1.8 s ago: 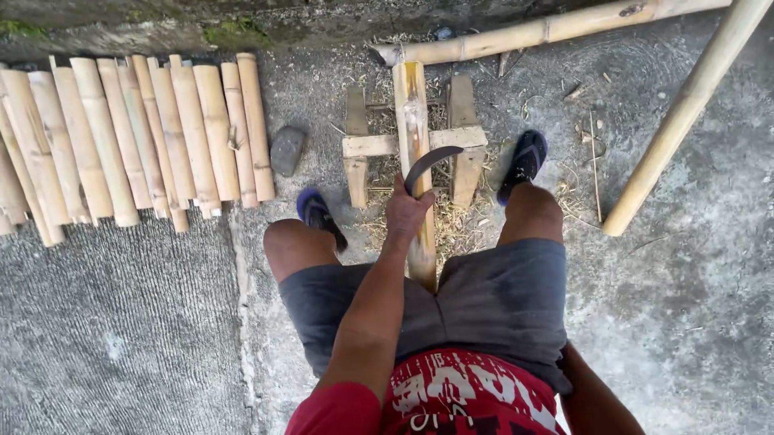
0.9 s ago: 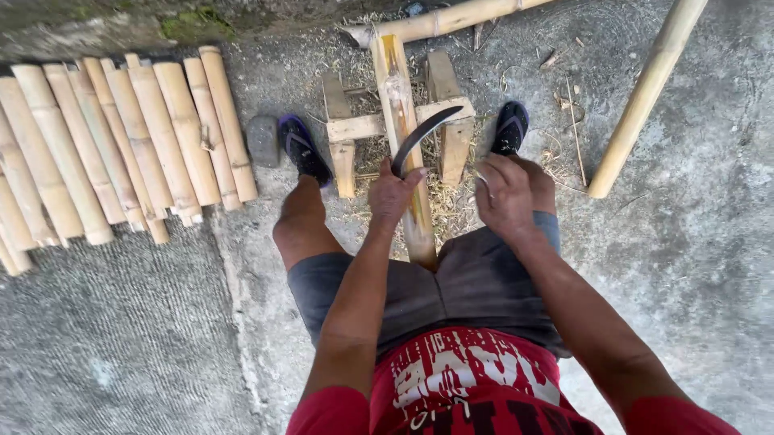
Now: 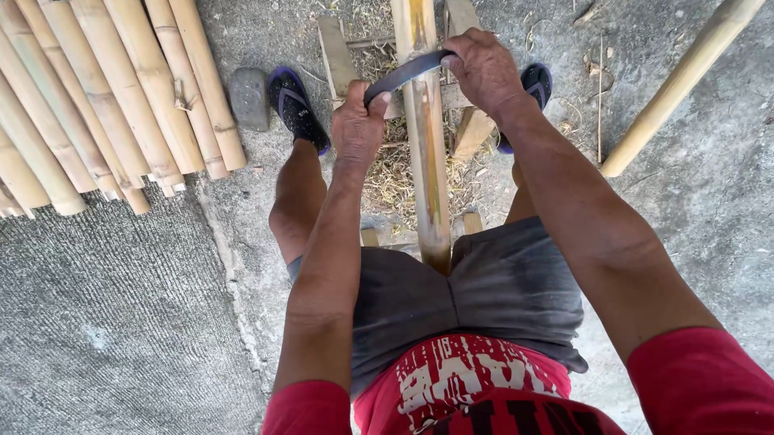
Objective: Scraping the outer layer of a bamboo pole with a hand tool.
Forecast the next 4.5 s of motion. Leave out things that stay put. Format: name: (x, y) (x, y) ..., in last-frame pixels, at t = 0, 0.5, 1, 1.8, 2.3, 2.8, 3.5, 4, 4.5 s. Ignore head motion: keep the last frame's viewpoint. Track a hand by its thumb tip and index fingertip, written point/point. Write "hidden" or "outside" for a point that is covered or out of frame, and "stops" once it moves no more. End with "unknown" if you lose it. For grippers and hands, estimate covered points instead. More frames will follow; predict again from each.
curved sickle knife: (405, 73) (411, 99) (413, 182) (422, 240) (401, 107) (395, 79) (401, 75) (399, 97) (403, 91)
left hand: (387, 95)/(372, 92) (396, 119)/(381, 121) (398, 196)/(383, 193) (409, 254)/(395, 247) (386, 124)/(374, 124) (380, 95)/(366, 100) (382, 101)/(369, 102) (380, 114)/(367, 105) (387, 115)/(370, 116)
right hand: (443, 64)/(446, 53) (449, 94)/(452, 82) (448, 177)/(452, 167) (457, 243)/(464, 240) (436, 103)/(443, 101) unknown

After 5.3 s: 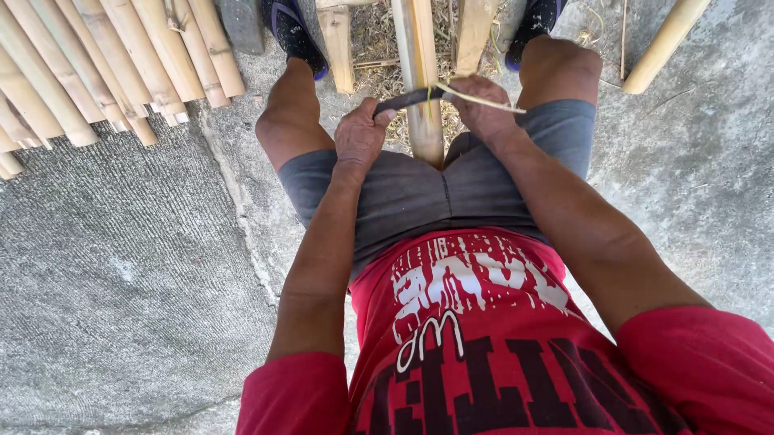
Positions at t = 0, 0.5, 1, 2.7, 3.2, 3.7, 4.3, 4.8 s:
curved sickle knife: (406, 99) (400, 47) outside outside outside (406, 73) (417, 121) (410, 78)
left hand: (392, 109)/(376, 111) (383, 64)/(368, 65) outside outside outside (389, 88)/(372, 91) (397, 127)/(384, 126) (389, 95)/(375, 96)
right hand: (444, 92)/(454, 92) (436, 45)/(443, 42) unknown

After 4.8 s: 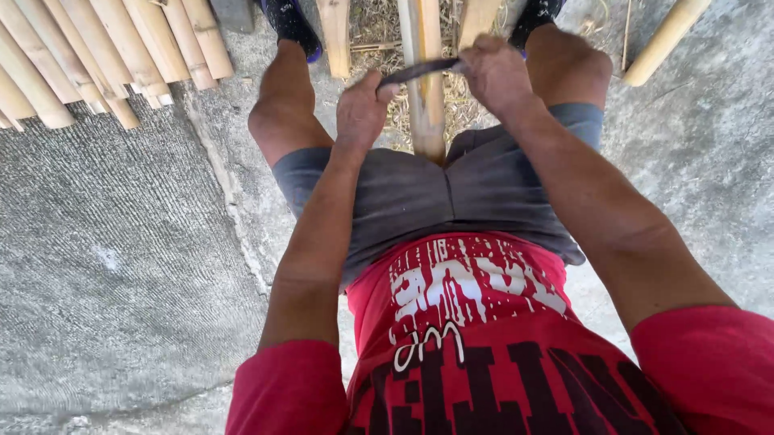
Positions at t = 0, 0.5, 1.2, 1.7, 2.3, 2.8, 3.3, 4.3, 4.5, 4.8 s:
curved sickle knife: (417, 70) (420, 60) (421, 60) (424, 79) (430, 114) (427, 107) (427, 98) (213, 54) (212, 44) (229, 40)
left hand: (395, 88)/(379, 89) (400, 79)/(384, 82) (400, 80)/(386, 87) (402, 103)/(390, 106) (411, 128)/(400, 129) (405, 122)/(393, 120) (403, 114)/(390, 109) (232, 88)/(250, 101) (232, 79)/(251, 94) (241, 75)/(254, 88)
right hand: (455, 72)/(466, 68) (460, 64)/(466, 61) (458, 59)/(469, 60) (464, 81)/(467, 81) (460, 112)/(464, 111) (460, 115)/(467, 112) (464, 109)/(470, 103) (389, 11)/outside outside outside

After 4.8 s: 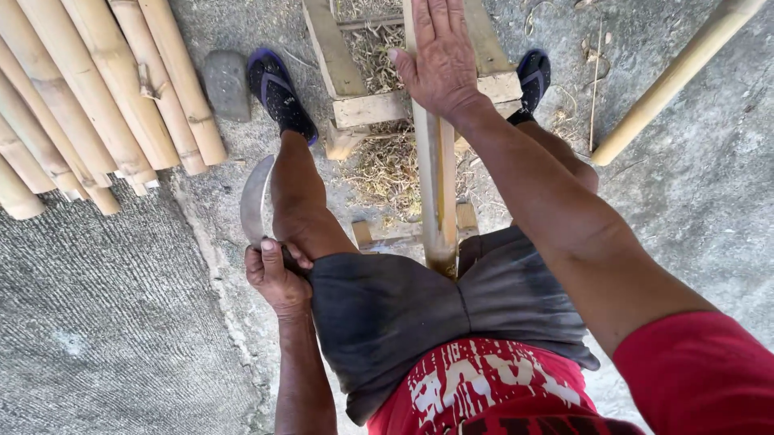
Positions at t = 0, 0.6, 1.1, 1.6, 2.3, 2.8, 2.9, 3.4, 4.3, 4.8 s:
curved sickle knife: (253, 205) (291, 216) (308, 228) (318, 193) (400, 76) (409, 71) (408, 57) (408, 68) (427, 247) (416, 143)
left hand: (266, 241)/(276, 246) (292, 257)/(296, 265) (307, 265)/(306, 272) (315, 231)/(308, 221) (381, 100)/(372, 107) (395, 81)/(379, 91) (392, 82)/(377, 89) (391, 93)/(380, 102) (410, 256)/(394, 253) (400, 161)/(385, 162)
right hand: (392, 49)/outside (418, 218)/(402, 189) (417, 239)/(459, 197) (413, 206)/(453, 170) (433, 66)/(438, 42) (441, 61)/(450, 54) (441, 62)/(451, 61) (442, 80)/(452, 71) (457, 248)/(463, 239) (446, 144)/(457, 129)

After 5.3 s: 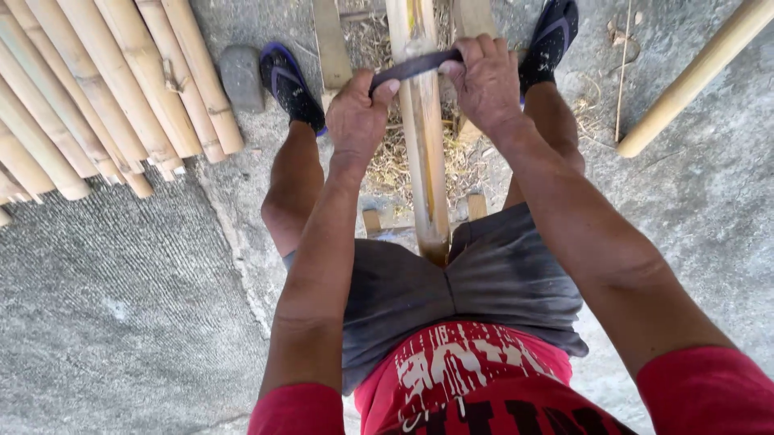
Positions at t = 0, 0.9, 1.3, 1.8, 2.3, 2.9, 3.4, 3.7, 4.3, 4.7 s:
curved sickle knife: (412, 66) (409, 58) (419, 81) (424, 189) (432, 245) (419, 69) (418, 82) (417, 93) (421, 111) (427, 176)
left hand: (396, 78)/(379, 77) (393, 80)/(376, 86) (400, 100)/(384, 101) (410, 202)/(391, 201) (417, 258)/(402, 250) (396, 91)/(385, 86) (396, 94)/(388, 92) (392, 100)/(381, 93) (402, 125)/(386, 112) (406, 190)/(392, 184)
right hand: (440, 62)/(459, 42) (441, 57)/(461, 37) (444, 81)/(462, 62) (450, 189)/(463, 173) (464, 247)/(473, 240) (452, 65)/(465, 47) (448, 79)/(462, 62) (447, 86)/(462, 79) (449, 113)/(470, 99) (452, 176)/(470, 163)

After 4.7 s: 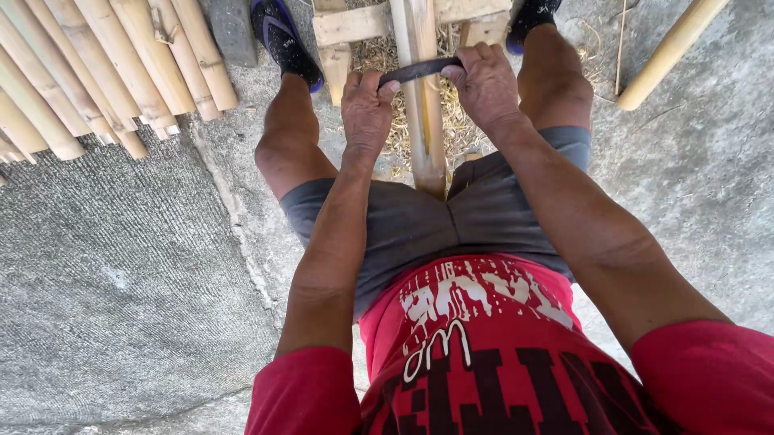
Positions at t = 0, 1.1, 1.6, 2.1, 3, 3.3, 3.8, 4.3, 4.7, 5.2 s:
curved sickle knife: (417, 70) outside (415, 100) outside (420, 107) (414, 84) (423, 110) (429, 169) (418, 50) (420, 29)
left hand: (397, 84)/(382, 78) outside (396, 106)/(382, 105) outside (399, 116)/(386, 114) (399, 104)/(385, 104) (398, 141)/(391, 133) (408, 171)/(399, 169) (393, 67)/(384, 64) (395, 43)/(384, 30)
right hand: (443, 69)/(460, 57) outside (445, 95)/(456, 93) unknown

